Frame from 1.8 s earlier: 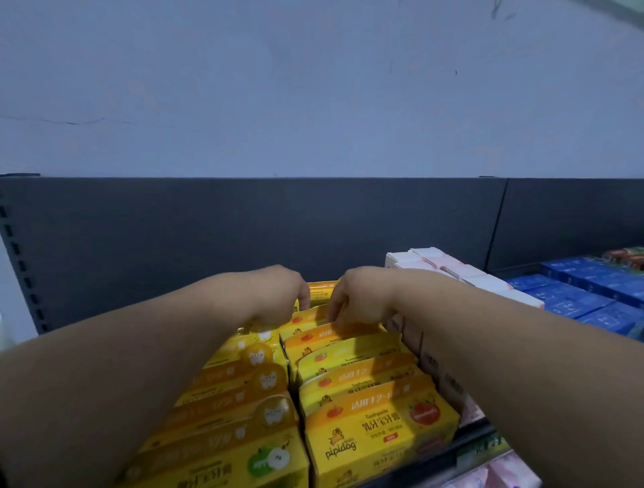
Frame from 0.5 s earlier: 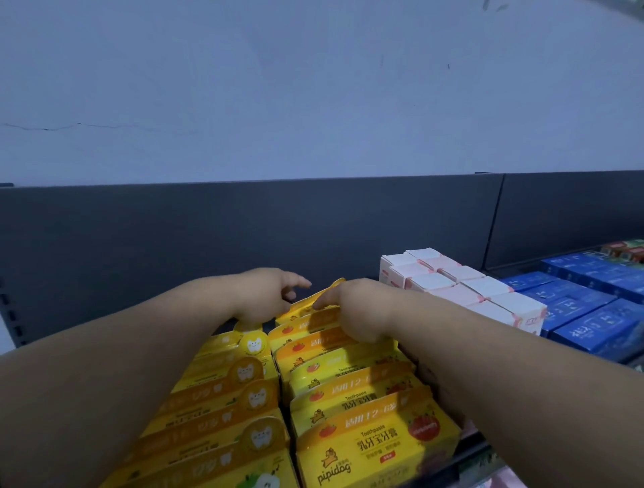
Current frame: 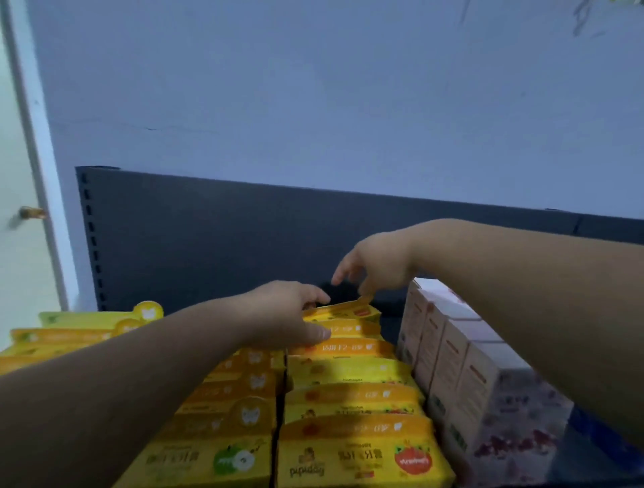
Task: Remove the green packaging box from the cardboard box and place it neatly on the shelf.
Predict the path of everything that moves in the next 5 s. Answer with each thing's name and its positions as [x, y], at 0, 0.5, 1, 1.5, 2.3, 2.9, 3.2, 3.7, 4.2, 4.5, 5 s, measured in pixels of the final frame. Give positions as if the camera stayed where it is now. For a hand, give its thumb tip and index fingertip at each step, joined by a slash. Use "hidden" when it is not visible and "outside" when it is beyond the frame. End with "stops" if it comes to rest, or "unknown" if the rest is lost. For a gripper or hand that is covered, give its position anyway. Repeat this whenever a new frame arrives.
yellow toothpaste box with orange flap: [344, 312] [349, 312] [340, 312] [346, 318] [330, 322] stops
left hand: [333, 331]/[336, 292] [347, 344]/[329, 306] [344, 346]/[327, 310] [342, 349]/[334, 314] [268, 390]/[257, 335] [280, 455]/[254, 356] [271, 354]/[258, 322] [250, 348]/[263, 331] outside/[331, 378] outside/[331, 389] outside/[387, 353]
right hand: [361, 291]/[328, 279] [343, 317]/[313, 310] [328, 313]/[321, 321] [339, 322]/[300, 317] [316, 389]/[305, 338] [297, 442]/[305, 367] [315, 380]/[312, 342] [323, 373]/[316, 347] [336, 482]/[347, 381] [342, 487]/[347, 381] [447, 396]/[450, 294]

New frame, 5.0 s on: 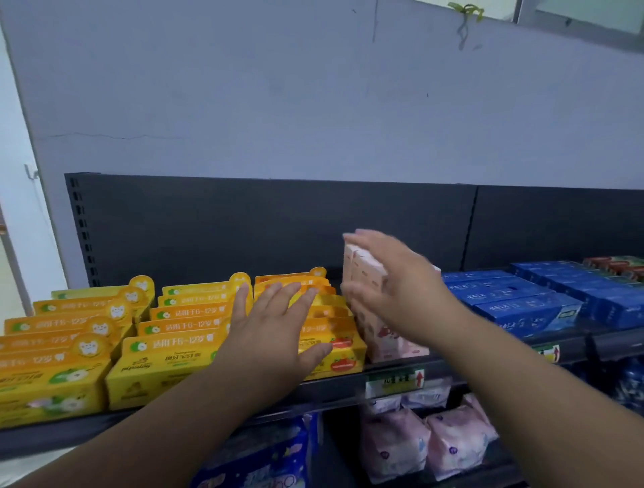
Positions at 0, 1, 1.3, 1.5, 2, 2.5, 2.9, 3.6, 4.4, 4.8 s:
bunch of pink toothpaste boxes: [380, 307] [393, 300] [393, 300] [394, 302] [394, 299] [387, 305] [387, 306] [386, 304] [395, 298] [397, 300]
left hand: [337, 335]/[314, 275] [408, 270]/[393, 245] [407, 270]/[391, 248] [412, 269]/[382, 244] [348, 246]/[327, 229] [377, 242]/[366, 225] [365, 252]/[366, 235] [376, 228]/[362, 228] [379, 230]/[360, 228] [401, 265]/[380, 244]
right hand: [342, 284]/[342, 229] [426, 265]/[412, 243] [427, 269]/[414, 243] [427, 272]/[418, 240] [428, 231]/[417, 223] [383, 235]/[381, 220] [377, 242]/[371, 230] [386, 242]/[378, 228] [408, 235]/[393, 239] [418, 284]/[406, 247]

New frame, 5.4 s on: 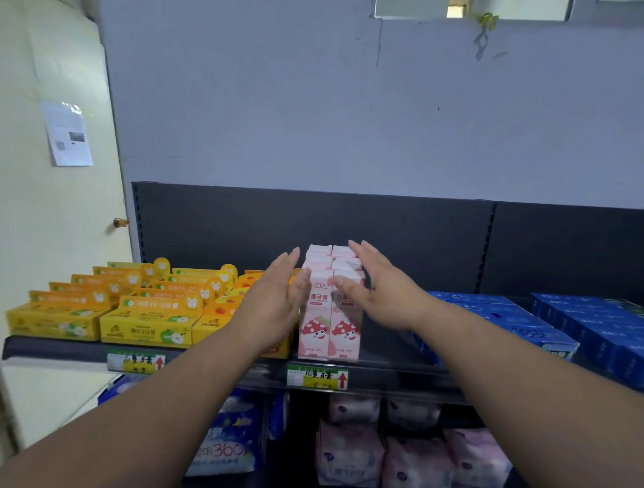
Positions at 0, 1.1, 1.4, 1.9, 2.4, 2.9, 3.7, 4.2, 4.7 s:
left hand: [309, 271]/[299, 245] [288, 247]/[292, 222] [345, 235]/[355, 238] [352, 236]/[350, 267] [347, 235]/[349, 250] [340, 233]/[345, 253] [326, 260]/[323, 244] [321, 274]/[333, 240] [303, 224]/[302, 215]
right hand: [334, 278]/[349, 238] [331, 231]/[333, 213] [364, 265]/[358, 255] [356, 271]/[354, 260] [356, 271]/[354, 255] [357, 277]/[354, 255] [341, 267]/[337, 258] [335, 261]/[332, 245] [312, 219]/[314, 197]

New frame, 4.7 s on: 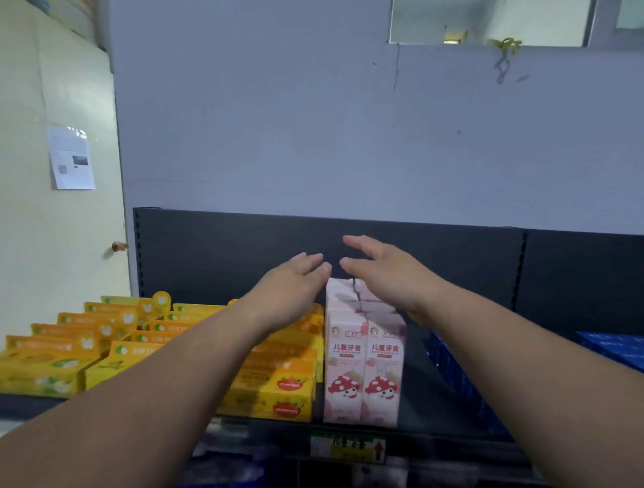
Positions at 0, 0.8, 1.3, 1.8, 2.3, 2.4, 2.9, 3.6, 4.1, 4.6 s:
left hand: [331, 260]/[327, 247] [161, 418]/[175, 358] [164, 422]/[178, 358] [168, 411]/[183, 351] [161, 413]/[175, 348] [148, 412]/[158, 346] [46, 407]/[42, 344] [60, 395]/[60, 337] [60, 408]/[61, 345] [1, 420]/[2, 358]
right hand: [341, 254]/[341, 228] [196, 407]/[210, 343] [200, 395]/[213, 339] [197, 387]/[216, 334] [186, 392]/[205, 336] [165, 397]/[186, 339] [74, 419]/[107, 355] [84, 420]/[119, 358] [87, 419]/[116, 359] [41, 434]/[76, 369]

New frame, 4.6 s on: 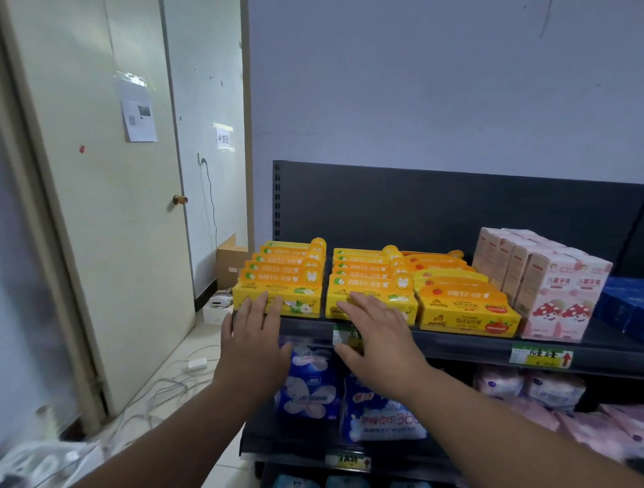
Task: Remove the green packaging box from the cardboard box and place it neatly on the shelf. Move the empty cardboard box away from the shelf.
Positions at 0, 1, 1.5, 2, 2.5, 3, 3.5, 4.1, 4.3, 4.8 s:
left hand: [293, 329]/[275, 284] outside unknown
right hand: [335, 338]/[336, 294] outside unknown

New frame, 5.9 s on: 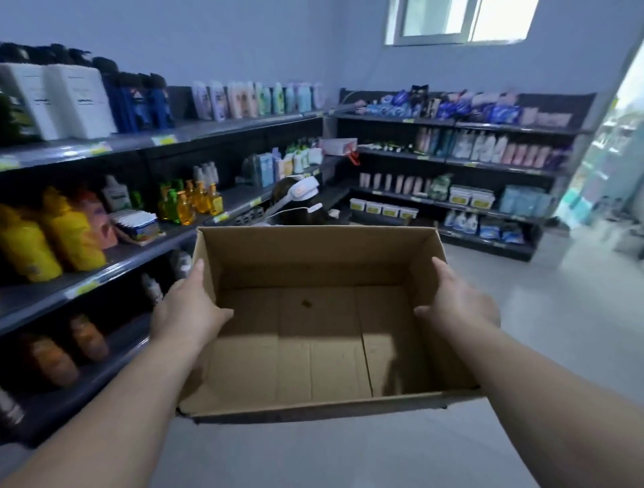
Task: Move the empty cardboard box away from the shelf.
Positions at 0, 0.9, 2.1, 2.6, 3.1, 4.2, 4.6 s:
open brown cardboard box: [322, 324] [536, 275] outside outside outside outside outside
left hand: [234, 308]/[196, 255] [478, 231]/[469, 196] outside outside outside outside outside
right hand: [418, 303]/[441, 253] outside outside outside outside outside outside

